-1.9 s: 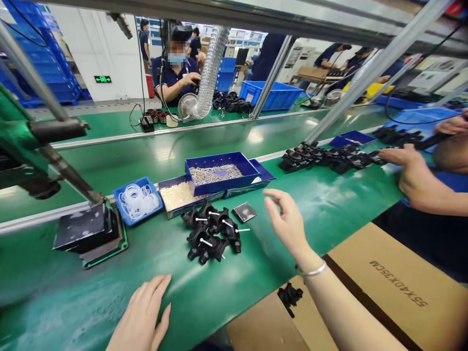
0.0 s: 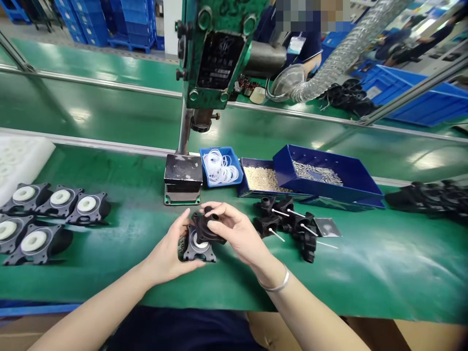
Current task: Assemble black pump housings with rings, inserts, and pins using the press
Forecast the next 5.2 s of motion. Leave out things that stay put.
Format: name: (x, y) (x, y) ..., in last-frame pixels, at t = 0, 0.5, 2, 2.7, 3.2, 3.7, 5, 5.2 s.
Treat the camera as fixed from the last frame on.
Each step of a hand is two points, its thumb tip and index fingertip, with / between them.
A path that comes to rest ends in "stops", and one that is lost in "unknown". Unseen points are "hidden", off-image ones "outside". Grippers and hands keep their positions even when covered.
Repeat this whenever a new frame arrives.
black pump housing with white rotor: (199, 247) (189, 252) (177, 167) (186, 167) (221, 241) (226, 238) (226, 246) (226, 246)
black pump cover with white shaft: (208, 227) (201, 240) (182, 152) (186, 150) (219, 225) (224, 226) (227, 232) (227, 232)
press lever with red knob: hidden hidden hidden (305, 116) outside stops
small silver screw: hidden hidden hidden hidden hidden hidden (255, 189) (218, 205)
small silver screw: hidden hidden hidden hidden hidden hidden (301, 187) (274, 215)
left hand: (201, 262)/(186, 210) (203, 264)/(191, 212) (189, 175)/(185, 144) (189, 168)/(181, 136) (210, 239)/(213, 214) (207, 235)/(217, 218) (256, 192)/(243, 189) (220, 201)/(219, 202)
right hand: (208, 223)/(210, 220) (198, 247)/(200, 239) unknown

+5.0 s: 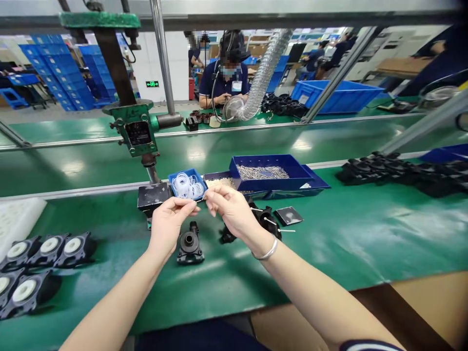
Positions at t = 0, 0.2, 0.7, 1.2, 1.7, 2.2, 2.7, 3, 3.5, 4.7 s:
small silver screw: (197, 203) (179, 222) (180, 234) (180, 236) hidden hidden hidden hidden hidden hidden
small silver screw: (205, 196) (205, 218) (202, 252) (200, 253) (201, 252) stops
small silver screw: hidden hidden hidden hidden hidden hidden hidden hidden (191, 209) (179, 238)
small silver screw: hidden hidden hidden hidden hidden hidden hidden hidden (216, 206) (197, 231)
left hand: (195, 205)/(192, 205) (179, 218)/(180, 219) (181, 233)/(185, 231) (187, 263)/(182, 229) (187, 262)/(182, 227) (207, 204)/(207, 188) (259, 173)/(254, 170) (257, 172)/(251, 171) (192, 207)/(190, 209) (189, 267)/(177, 231)
right hand: (206, 194)/(207, 198) (207, 211)/(209, 216) (203, 248)/(204, 248) (206, 260)/(200, 254) (214, 257)/(203, 248) (257, 169)/(260, 170) (259, 159)/(257, 162) (258, 155)/(260, 160) (222, 204)/(219, 206) (207, 240)/(195, 232)

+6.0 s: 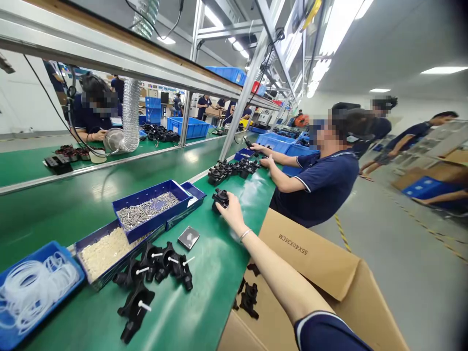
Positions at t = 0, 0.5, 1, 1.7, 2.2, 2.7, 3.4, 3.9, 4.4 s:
black pump housing with white rotor: (220, 204) (211, 181) hidden hidden hidden hidden hidden hidden hidden
black pump cover with white shaft: (220, 197) (210, 177) hidden hidden hidden hidden hidden hidden hidden
black pump cover with white shaft: (183, 275) (183, 275) (183, 275) (188, 282) (195, 283) outside outside outside outside
right hand: (216, 201)/(223, 191) (207, 182)/(219, 177) (196, 243)/(193, 232) (191, 289)/(181, 283) (185, 308)/(189, 292) outside outside outside outside

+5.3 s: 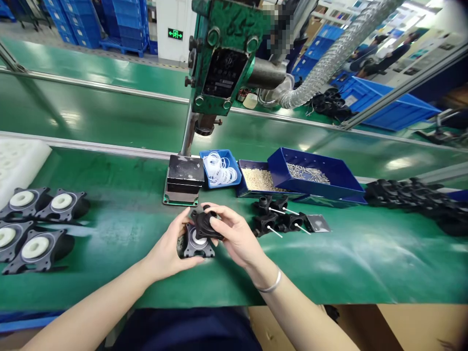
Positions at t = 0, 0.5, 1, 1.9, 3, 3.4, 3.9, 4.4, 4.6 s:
black pump housing with white rotor: (197, 243) (191, 246) (191, 246) (192, 248) (189, 166) (189, 168) (183, 170) (191, 234) (203, 251)
black pump cover with white shaft: (207, 224) (200, 235) (201, 235) (199, 236) (193, 152) (193, 154) (186, 155) (194, 217) (205, 238)
press lever with red knob: outside outside outside outside hidden (287, 139) (267, 134) hidden hidden
left hand: (202, 259)/(188, 209) (202, 260)/(190, 210) (203, 261)/(192, 212) (198, 261)/(201, 230) (195, 173)/(190, 144) (193, 174)/(186, 146) (190, 180)/(182, 149) (198, 243)/(194, 199) (202, 260)/(201, 226)
right hand: (210, 221)/(206, 214) (202, 244)/(196, 234) (202, 245)/(198, 234) (200, 244)/(200, 215) unknown

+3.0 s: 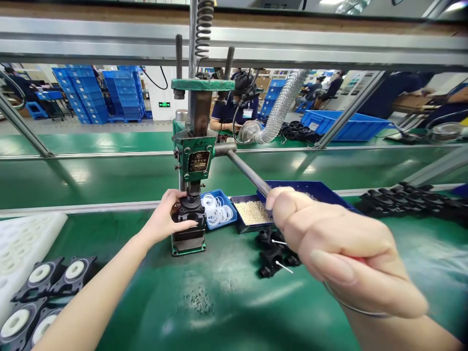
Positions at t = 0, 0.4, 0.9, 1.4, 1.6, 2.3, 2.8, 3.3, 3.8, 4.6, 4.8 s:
black pump housing with white rotor: (189, 218) (189, 220) (184, 223) (198, 288) (215, 307) (236, 292) (240, 298) stops
black pump cover with white shaft: (190, 207) (190, 208) (185, 211) (197, 269) (214, 291) (236, 281) stops
press lever with red knob: hidden (252, 194) (237, 191) (241, 132) stops
small silver screw: hidden hidden hidden hidden hidden hidden hidden hidden (249, 263) (221, 266) (224, 268)
small silver screw: hidden hidden hidden hidden hidden hidden hidden (292, 178) (253, 264) (255, 277) (254, 288)
left hand: (195, 222)/(187, 197) (194, 223)/(184, 199) (192, 229)/(182, 203) (207, 297)/(198, 249) (218, 320)/(210, 277) (223, 293)/(228, 270) (215, 281)/(215, 256) (220, 257)/(219, 241) (253, 263)/(248, 268) (221, 266)/(219, 265) (223, 268)/(222, 266)

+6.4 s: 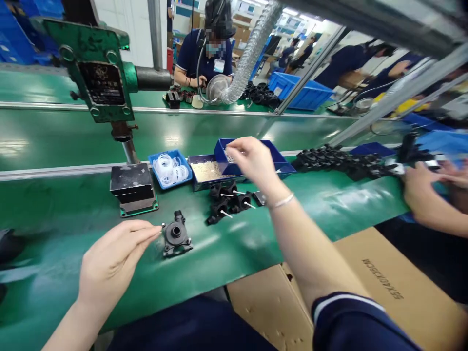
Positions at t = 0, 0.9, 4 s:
left hand: (154, 239)/(162, 234) (179, 253)/(180, 240) (220, 222)/(224, 195)
right hand: (226, 156)/(225, 155) (227, 152)/(229, 156) (271, 199)/(279, 187)

